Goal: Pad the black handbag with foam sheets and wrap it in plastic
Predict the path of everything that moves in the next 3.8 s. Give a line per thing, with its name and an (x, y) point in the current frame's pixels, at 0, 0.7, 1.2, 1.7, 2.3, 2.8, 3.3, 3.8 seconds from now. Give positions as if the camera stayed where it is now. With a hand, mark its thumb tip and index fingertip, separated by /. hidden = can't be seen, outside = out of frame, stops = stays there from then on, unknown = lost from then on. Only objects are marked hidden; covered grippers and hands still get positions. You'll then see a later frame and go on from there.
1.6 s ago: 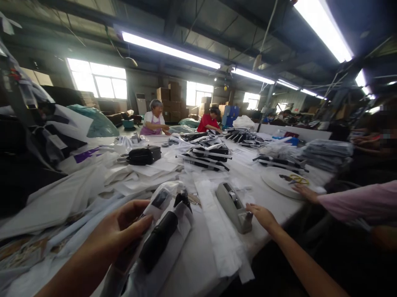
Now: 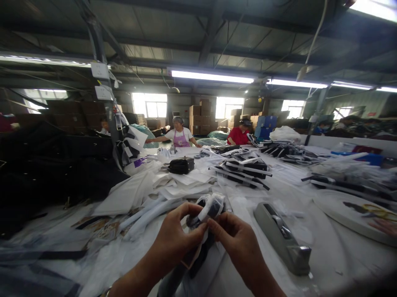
black handbag with plastic-wrapped buckle strap: (195, 252) (200, 246) (201, 245) (200, 246) (195, 246) (201, 262) (209, 263) (206, 267)
left hand: (208, 223)/(206, 215) (208, 225)/(207, 216) (210, 224)/(207, 218) (207, 219)/(203, 215) (196, 215)/(193, 202) (165, 258)/(181, 256) (188, 288)/(191, 266) (187, 291)/(189, 264)
right hand: (209, 221)/(212, 230) (213, 223)/(213, 218) (213, 223)/(212, 215) (209, 217)/(211, 218) (213, 218)/(215, 199) (217, 268)/(221, 253) (213, 256)/(213, 258) (207, 276)/(209, 259)

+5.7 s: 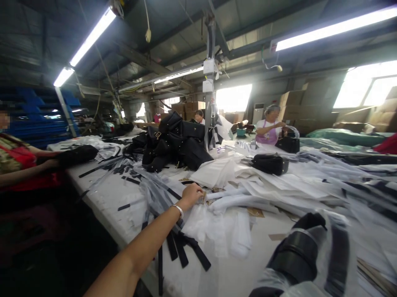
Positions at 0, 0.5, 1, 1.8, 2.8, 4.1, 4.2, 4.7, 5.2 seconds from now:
black handbag with plastic-wrapped buckle strap: (297, 262) (297, 262) (297, 262) (297, 262) outside outside outside outside outside
paper hang tag with string: hidden (204, 196) (215, 184) outside outside outside outside outside outside
left hand: (204, 192)/(202, 189) (204, 177)/(203, 176) (210, 140)/(211, 139) (278, 164)/(269, 157) outside outside/(304, 296) outside outside outside

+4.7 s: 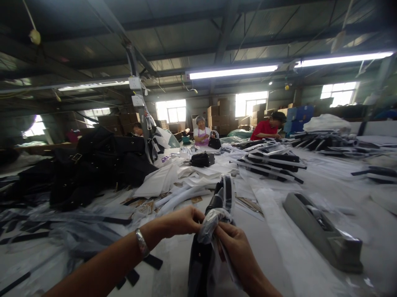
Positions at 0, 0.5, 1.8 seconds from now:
black handbag with plastic-wrapped buckle strap: (208, 242) (208, 241) (205, 254)
paper hang tag with string: (225, 256) (223, 254) (217, 222)
left hand: (212, 235)/(211, 237) (212, 228)/(205, 234) (206, 223)/(207, 210)
right hand: (211, 222)/(205, 230) (211, 222)/(205, 230) (217, 224)/(211, 219)

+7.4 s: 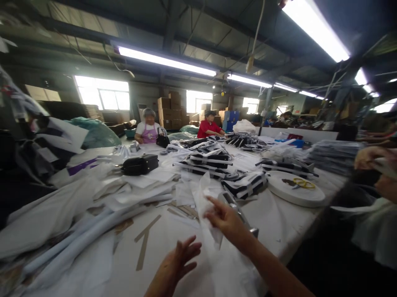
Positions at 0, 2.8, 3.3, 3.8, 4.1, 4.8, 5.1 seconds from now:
black handbag with gold clasp: (140, 165) (142, 150) (123, 234) outside outside outside outside
long translucent wrapping strip: (208, 206) hidden hidden outside stops
left hand: (177, 240)/(194, 238) (138, 127)/(138, 128) (75, 148)/(92, 155) (49, 294)/(65, 287) outside outside outside

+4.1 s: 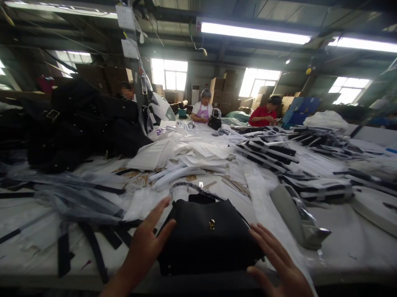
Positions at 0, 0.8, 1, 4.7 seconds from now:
black handbag with gold clasp: (208, 233) (205, 235) (206, 238) (173, 235)
left hand: (176, 224)/(171, 200) (186, 266)/(207, 256) (188, 276)/(208, 258) (201, 265)/(208, 255)
right hand: (251, 257)/(251, 229) (225, 261)/(212, 241) (220, 254)/(211, 240) (196, 254)/(196, 248)

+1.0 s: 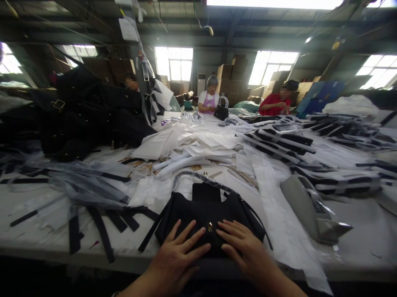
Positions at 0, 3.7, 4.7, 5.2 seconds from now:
black handbag with gold clasp: (209, 227) (176, 223) (205, 231) (207, 229)
white foam sheet: hidden (219, 209) (209, 215) (209, 212)
left hand: (190, 262)/(210, 247) (204, 252)/(211, 243) (194, 258)/(205, 252) (204, 214)/(208, 198)
right hand: (223, 243)/(215, 229) (198, 242)/(199, 235) (187, 242)/(183, 216) (194, 235)/(186, 211)

